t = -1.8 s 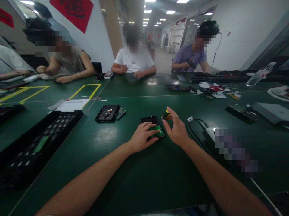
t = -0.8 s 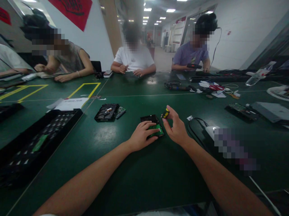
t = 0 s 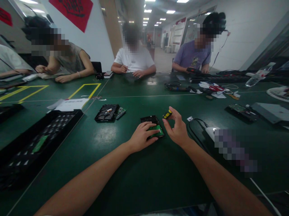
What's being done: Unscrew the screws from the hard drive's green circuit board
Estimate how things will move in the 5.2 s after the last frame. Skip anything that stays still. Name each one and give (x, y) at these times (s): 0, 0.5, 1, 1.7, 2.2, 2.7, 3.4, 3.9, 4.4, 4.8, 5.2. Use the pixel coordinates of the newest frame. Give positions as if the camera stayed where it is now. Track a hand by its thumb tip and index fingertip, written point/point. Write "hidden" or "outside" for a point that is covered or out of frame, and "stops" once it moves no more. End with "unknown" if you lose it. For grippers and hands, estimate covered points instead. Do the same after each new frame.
right hand: (165, 120)/(170, 107) (165, 120)/(169, 106) (165, 120)/(169, 106) (163, 120)/(167, 106) (165, 115)/(164, 103) (165, 116)/(166, 104) (165, 118)/(165, 108) (164, 120)/(165, 107) (165, 119)/(166, 106) stops

